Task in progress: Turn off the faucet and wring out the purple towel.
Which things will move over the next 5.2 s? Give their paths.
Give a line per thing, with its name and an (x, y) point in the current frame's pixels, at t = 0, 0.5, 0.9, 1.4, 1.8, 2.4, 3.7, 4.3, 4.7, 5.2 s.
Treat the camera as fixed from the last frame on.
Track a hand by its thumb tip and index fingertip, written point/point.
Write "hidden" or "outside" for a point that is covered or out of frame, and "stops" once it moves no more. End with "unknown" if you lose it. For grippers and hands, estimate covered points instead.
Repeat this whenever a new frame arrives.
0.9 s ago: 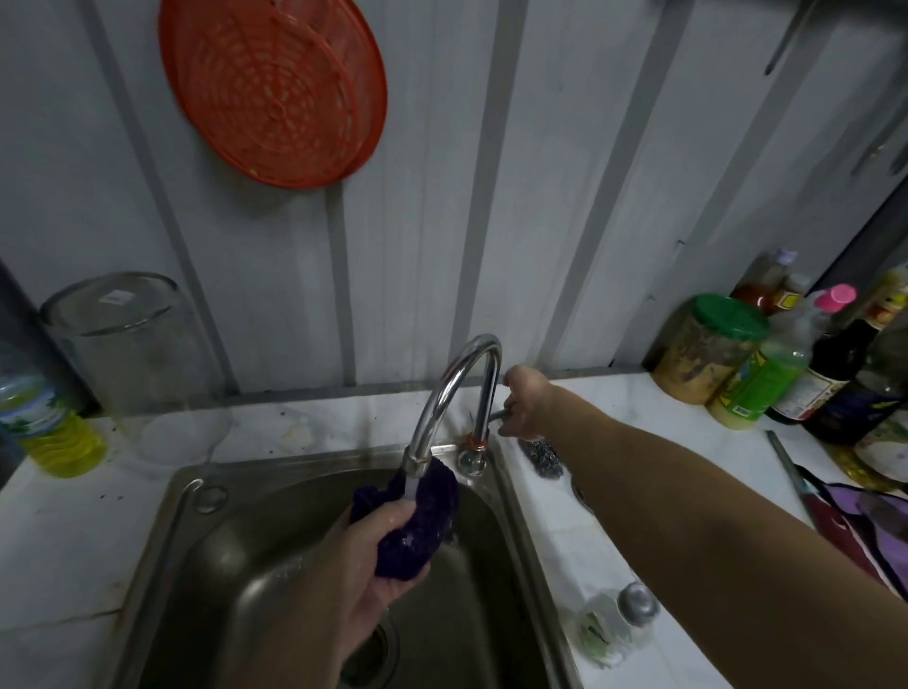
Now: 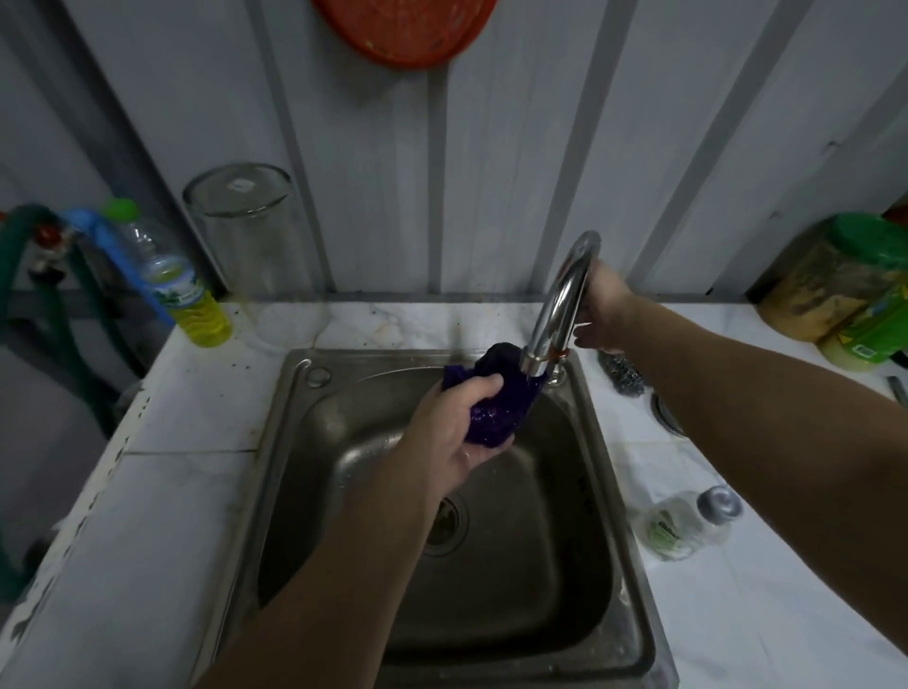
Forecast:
dark purple towel: (497, 398) (495, 413) (503, 475) (478, 515) (475, 463) (480, 470) (493, 462) (487, 460) (451, 464) (456, 465)
chrome faucet handle: (577, 330) (564, 351) stops
left hand: (507, 387)/(495, 378) (500, 402)/(499, 408) (523, 442)/(543, 476) (507, 509)/(507, 495) (501, 502)/(471, 459) (450, 376)/(468, 419) (517, 518)/(503, 510) (522, 508)/(507, 479) (435, 433)/(432, 414) (449, 422)/(468, 388)
right hand: (578, 258)/(556, 303) (585, 339)/(572, 347) (498, 405)/(472, 393) (460, 417)/(449, 416) (471, 418)/(460, 419) (516, 404)/(490, 436) (487, 400)/(465, 402) (502, 399)/(485, 402) (510, 491)/(494, 456) (480, 513)/(473, 496)

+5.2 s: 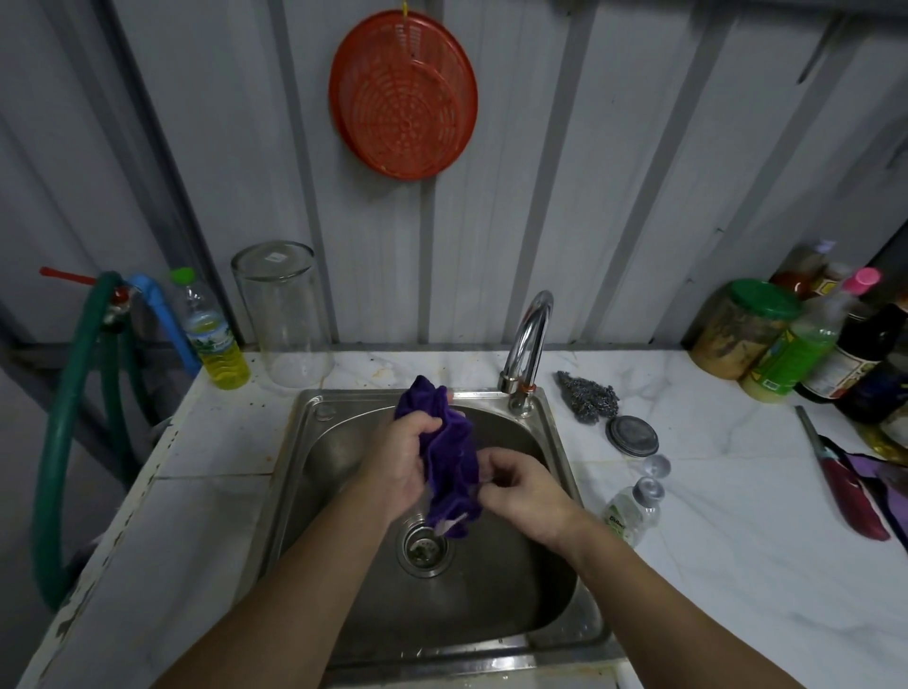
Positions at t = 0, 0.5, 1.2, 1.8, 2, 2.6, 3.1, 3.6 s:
dark purple towel: (447, 457) (453, 459) (450, 459) (452, 470) (464, 455) (542, 545) (712, 658) (711, 657)
left hand: (441, 425)/(455, 400) (451, 456)/(476, 399) (453, 426)/(448, 400) (451, 421)/(459, 455) (454, 414)/(453, 406) (527, 511)/(537, 490) (699, 621)/(695, 606) (693, 635)/(676, 623)
right hand: (465, 495)/(460, 478) (480, 445)/(466, 433) (486, 429)/(464, 421) (473, 457)/(479, 447) (483, 437)/(503, 421) (572, 534)/(569, 513) (742, 634)/(730, 630) (725, 639)/(736, 645)

